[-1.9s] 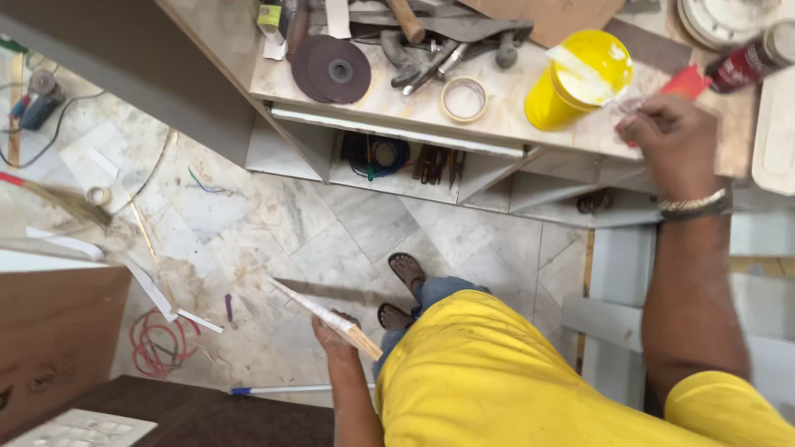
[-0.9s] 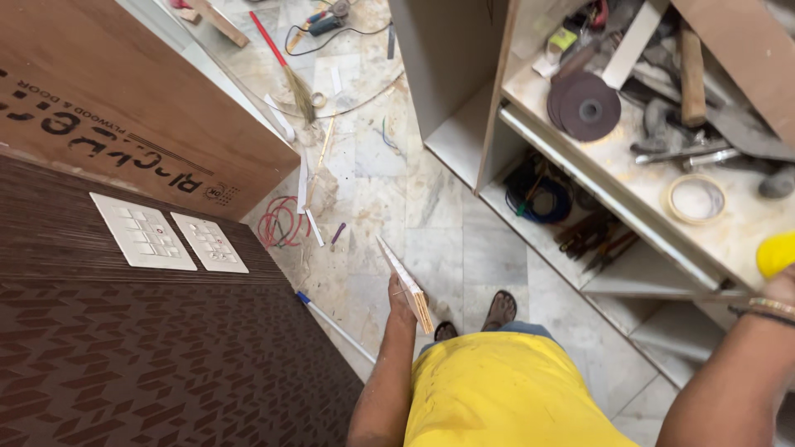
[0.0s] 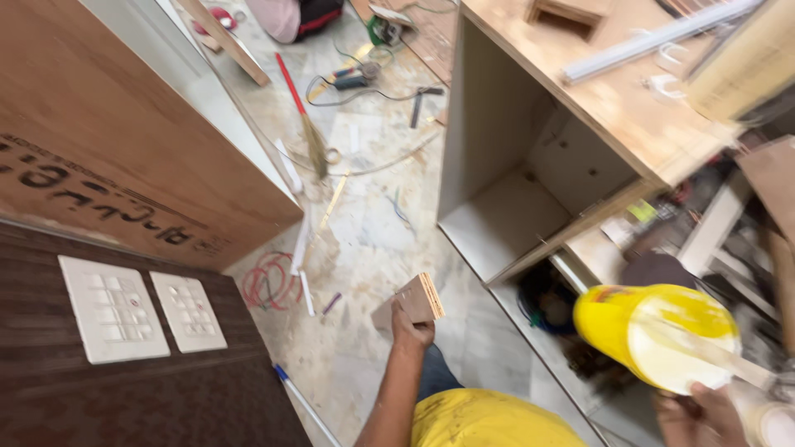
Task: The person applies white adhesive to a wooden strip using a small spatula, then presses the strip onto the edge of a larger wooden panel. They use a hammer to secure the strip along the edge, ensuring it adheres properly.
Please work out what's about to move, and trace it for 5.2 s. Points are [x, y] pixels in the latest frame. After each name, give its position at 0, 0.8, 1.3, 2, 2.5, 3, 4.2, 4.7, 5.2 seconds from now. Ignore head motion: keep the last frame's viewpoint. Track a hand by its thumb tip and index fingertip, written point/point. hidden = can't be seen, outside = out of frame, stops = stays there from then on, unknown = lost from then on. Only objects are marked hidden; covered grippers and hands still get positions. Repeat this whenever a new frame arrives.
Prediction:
long plywood strip: [410, 302] [332, 184] [320, 111] [308, 87] [295, 77] [305, 73] [344, 83] [377, 124] [378, 148]
yellow adhesive tub: [658, 333] [393, 92] [375, 16] [353, 6] outside [339, 64] stops
small flat spatula: [708, 351] [403, 97] [387, 18] [360, 10] hidden hidden hidden hidden hidden
left hand: [394, 301]/[409, 289] [338, 176]/[338, 172] [320, 106]/[324, 103] [315, 84]/[312, 80] [313, 81]/[313, 72] [310, 81]/[311, 73] [336, 80]/[350, 79] [374, 100]/[387, 119] [383, 128]/[397, 150]
right hand: [693, 382]/[692, 341] [405, 100]/[406, 104] [386, 20]/[386, 23] [358, 7]/[359, 12] outside outside/[323, 3] [376, 8]/[373, 32] [410, 62]/[399, 83] [385, 98]/[377, 112]

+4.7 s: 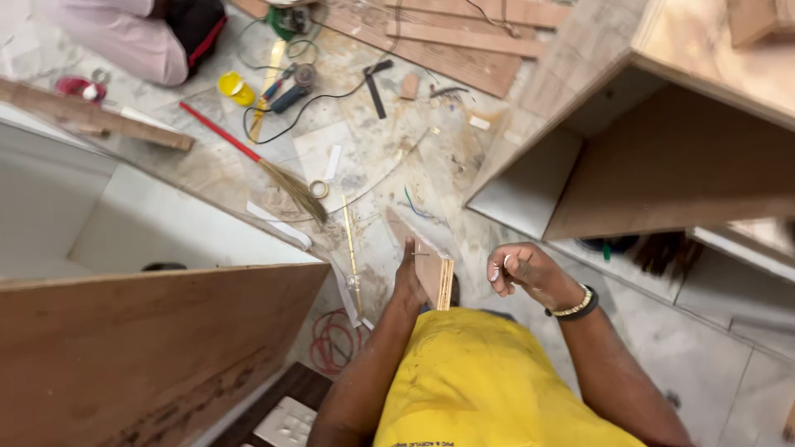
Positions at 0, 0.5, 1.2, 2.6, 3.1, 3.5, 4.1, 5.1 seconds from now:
long plywood strip: [429, 267] [455, 303] [474, 317] [471, 320] [468, 316] [474, 300] [480, 295] [482, 284]
left hand: [407, 241]/[432, 244] [447, 277]/[473, 284] [465, 287]/[489, 293] [463, 281]/[481, 288] [455, 274]/[480, 277] [454, 257]/[483, 263] [458, 256]/[487, 259] [457, 249]/[486, 250]
right hand: [509, 262]/[494, 282] [498, 330]/[490, 346] [502, 346]/[503, 364] [493, 352]/[500, 367] [494, 368]/[500, 346] [474, 374]/[501, 328] [481, 370]/[509, 320] [496, 329]/[504, 315]

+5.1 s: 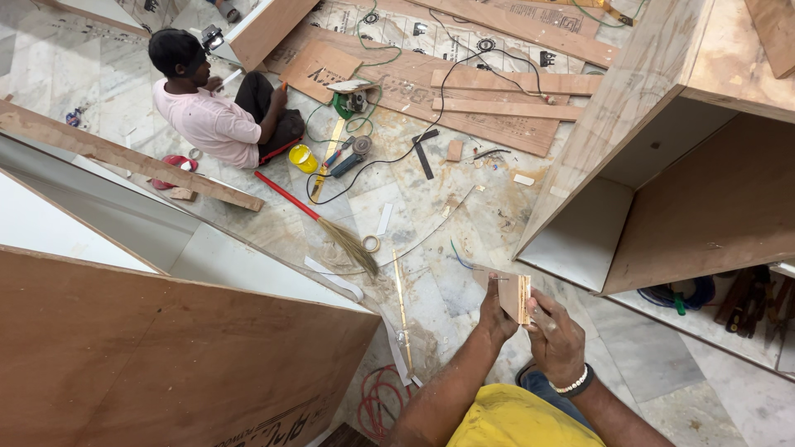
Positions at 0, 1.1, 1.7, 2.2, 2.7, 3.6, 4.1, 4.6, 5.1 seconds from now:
long plywood strip: [512, 296] [518, 288] [553, 266] [525, 274] [563, 259] [542, 281] [530, 285] [534, 284] [540, 294]
left hand: [488, 275]/[516, 276] [496, 274]/[524, 279] outside unknown
right hand: [524, 319]/[529, 300] [532, 312]/[535, 279] [607, 267]/[587, 248] [576, 274]/[559, 256] [541, 221]/[532, 203] [603, 276]/[587, 257] [573, 305]/[569, 280] [569, 312]/[575, 291] [594, 324]/[592, 294]

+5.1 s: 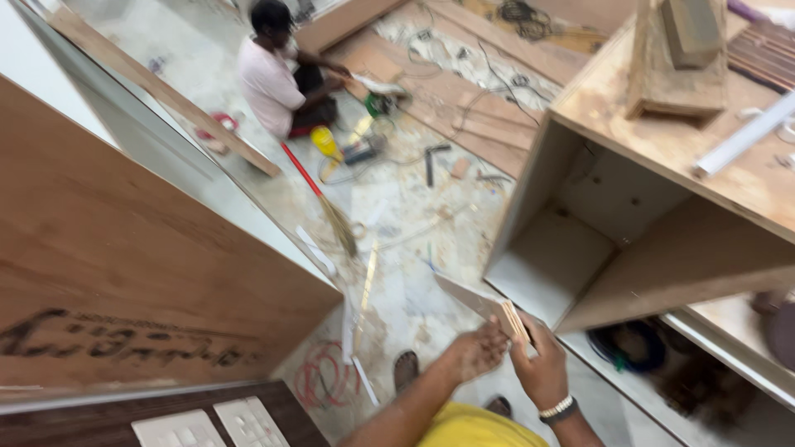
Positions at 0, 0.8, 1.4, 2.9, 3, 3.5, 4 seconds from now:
long plywood strip: [484, 305] [505, 310] [504, 321] outside outside outside outside
left hand: [490, 318]/[503, 332] [525, 322]/[531, 332] [528, 340]/[531, 347] [528, 423]/[531, 433] [538, 434]/[537, 444] outside outside
right hand: [515, 336]/[522, 311] [570, 346]/[579, 327] [537, 345]/[526, 338] outside outside outside outside

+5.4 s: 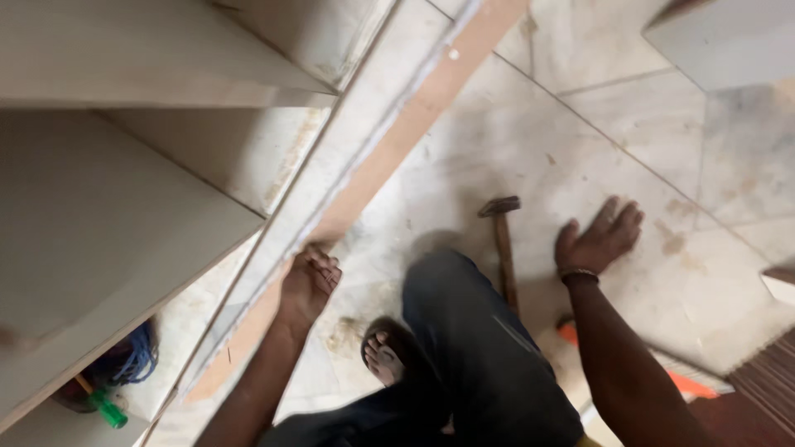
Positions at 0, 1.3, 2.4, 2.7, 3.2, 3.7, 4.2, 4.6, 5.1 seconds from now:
long plywood strip: [354, 192] [399, 220] [367, 207] [362, 211] [367, 198] [352, 198] [352, 201] [344, 207] [340, 203]
left hand: [309, 247]/[313, 259] [421, 209]/[425, 201] [349, 266]/[358, 258] [310, 259]/[331, 252] [315, 245]/[328, 244] [308, 252]/[317, 252] [314, 254]/[324, 251] [311, 253]/[322, 251] [297, 267]/[304, 263]
right hand: [574, 220]/[617, 198] [581, 174]/[584, 166] [405, 159]/[407, 163] [418, 146]/[417, 152] [424, 136]/[423, 146] [404, 135]/[405, 142] [413, 117]/[416, 123] [411, 111]/[411, 118] [378, 147]/[384, 154]

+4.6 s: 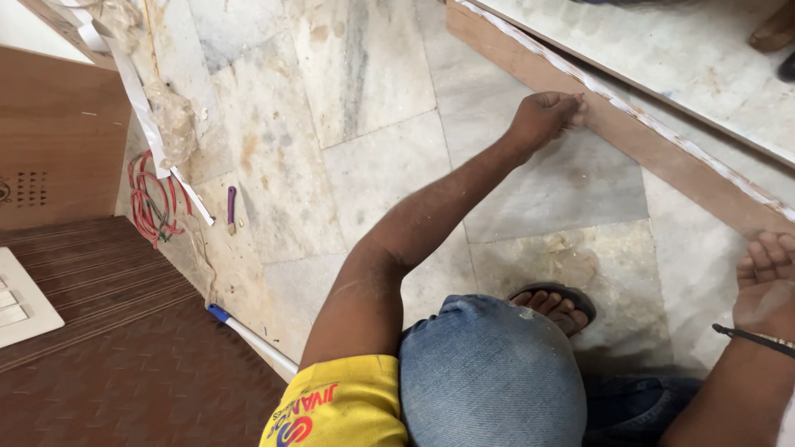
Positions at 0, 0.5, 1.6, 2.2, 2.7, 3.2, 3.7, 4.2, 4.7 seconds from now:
long plywood strip: [646, 143] [686, 168] [731, 149] [759, 149] [776, 137] [791, 122] [763, 134] [753, 139] [753, 133]
wooden-handled hammer: outside outside outside outside outside [757, 437] outside outside outside
left hand: [578, 97]/[578, 114] [562, 81]/[567, 92] [613, 50]/[615, 65] [625, 45]/[639, 56] [618, 31]/[644, 43] [615, 26]/[637, 32] [612, 21]/[631, 24] [615, 27]/[632, 35] [613, 34]/[632, 39]
right hand: outside/[782, 246] [789, 242]/[762, 239] outside outside outside [692, 410]/[690, 411] [791, 330]/[770, 324] [751, 259]/[728, 241] [758, 232]/[733, 216]

